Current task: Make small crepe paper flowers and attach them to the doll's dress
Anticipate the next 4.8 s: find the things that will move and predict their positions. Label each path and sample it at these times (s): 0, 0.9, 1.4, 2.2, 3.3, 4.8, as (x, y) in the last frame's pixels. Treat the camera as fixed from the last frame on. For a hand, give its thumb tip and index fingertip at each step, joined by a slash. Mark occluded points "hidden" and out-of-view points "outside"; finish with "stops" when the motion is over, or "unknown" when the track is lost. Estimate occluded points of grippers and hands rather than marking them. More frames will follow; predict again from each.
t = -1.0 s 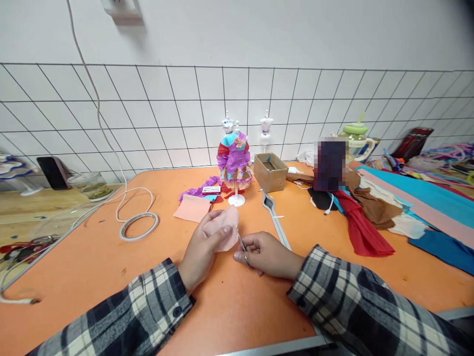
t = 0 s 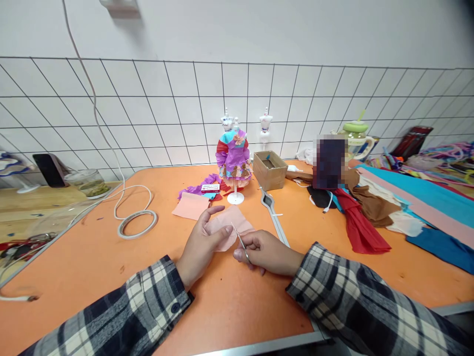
pink crepe paper piece: (227, 227) (227, 229) (227, 230) (228, 232) (229, 236) (229, 238)

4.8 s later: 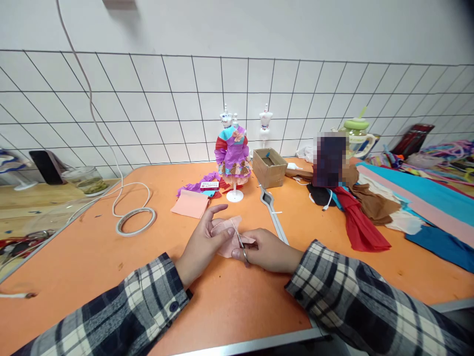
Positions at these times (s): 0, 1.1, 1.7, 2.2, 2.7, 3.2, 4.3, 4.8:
pink crepe paper piece: (227, 235) (231, 238) (229, 241) (229, 243) (229, 242) (229, 244) stops
left hand: (235, 228)/(228, 208) (234, 225)/(231, 235) (234, 227)/(235, 234) (234, 227)/(231, 237) stops
right hand: (233, 254)/(246, 262) (233, 254)/(246, 258) (233, 256)/(252, 253) (233, 255)/(247, 258) stops

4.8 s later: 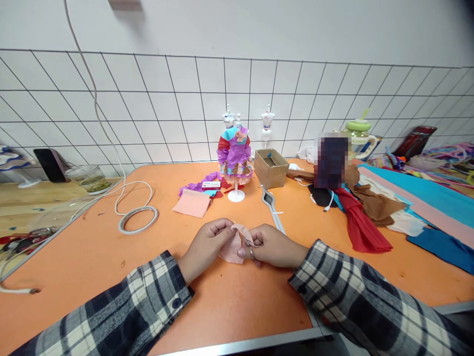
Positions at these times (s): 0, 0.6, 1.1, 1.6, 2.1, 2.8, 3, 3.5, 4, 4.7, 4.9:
small metal scissors: (248, 246) (250, 244) (255, 212) (259, 214) (247, 227) (248, 236) (247, 241) stops
pink crepe paper piece: (233, 244) (232, 240) (242, 265) (233, 254) (234, 242) (224, 207) (227, 210) (231, 213) (229, 212) (233, 213) (234, 214)
pink crepe paper offcut: hidden (244, 231) (242, 215) (242, 215) (242, 215) (242, 215) hidden hidden hidden hidden hidden
left hand: (238, 229)/(236, 237) (238, 227)/(235, 237) (245, 248)/(244, 258) (239, 237)/(241, 246) (233, 222)/(236, 225) (228, 218)/(228, 222) (233, 223)/(232, 226) (239, 227)/(233, 226) (234, 220)/(232, 225) (236, 222)/(232, 227) (238, 223)/(233, 229)
right hand: (235, 257)/(250, 258) (237, 247)/(240, 250) (261, 219)/(255, 201) (252, 221)/(252, 216) (236, 241)/(242, 239) (239, 245)/(245, 252) (237, 256)/(245, 260) (235, 253)/(246, 256) stops

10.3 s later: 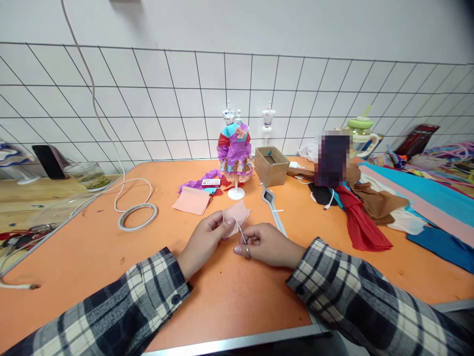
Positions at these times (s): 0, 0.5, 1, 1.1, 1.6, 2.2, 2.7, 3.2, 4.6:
small metal scissors: (244, 238) (244, 240) (243, 239) (243, 239) (242, 239) (256, 226) (257, 207) (256, 215) (215, 208)
pink crepe paper piece: (235, 218) (236, 218) (237, 219) (237, 220) (235, 225) (228, 215) (261, 283) (226, 215) (172, 185)
pink crepe paper offcut: hidden hidden hidden hidden hidden (256, 258) (268, 253) hidden hidden
left hand: (236, 220)/(231, 232) (239, 223)/(235, 231) (239, 224)/(236, 232) (240, 225)/(237, 232) (236, 222)/(231, 233) (230, 216)/(229, 224) (265, 269)/(263, 277) (224, 214)/(224, 218) (173, 192)/(174, 188)
right hand: (234, 252)/(246, 254) (233, 252)/(245, 256) (233, 252)/(245, 256) (234, 251)/(243, 254) (234, 252)/(245, 256) (258, 218)/(255, 240) (260, 202)/(249, 213) (247, 220)/(244, 228) (209, 221)/(214, 214)

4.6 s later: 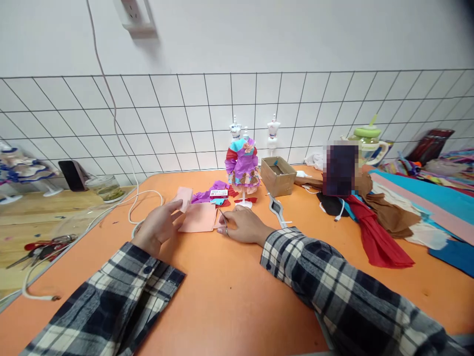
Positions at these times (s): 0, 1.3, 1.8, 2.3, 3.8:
small metal scissors: (224, 220) (236, 215) (243, 209) (257, 255) (250, 259)
pink crepe paper piece: (183, 198) (206, 207) (203, 205) (233, 229) (241, 241)
folded pink crepe paper sheet: (199, 218) (213, 220) (214, 218) stops
left hand: (184, 204)/(185, 200) (208, 208)/(206, 212) (202, 206)/(203, 207) (234, 227)/(230, 236) (242, 237)/(243, 243)
right hand: (219, 233)/(223, 226) (229, 220)/(230, 220) (235, 217)/(238, 218) (248, 274)/(248, 272) (240, 269)/(253, 272)

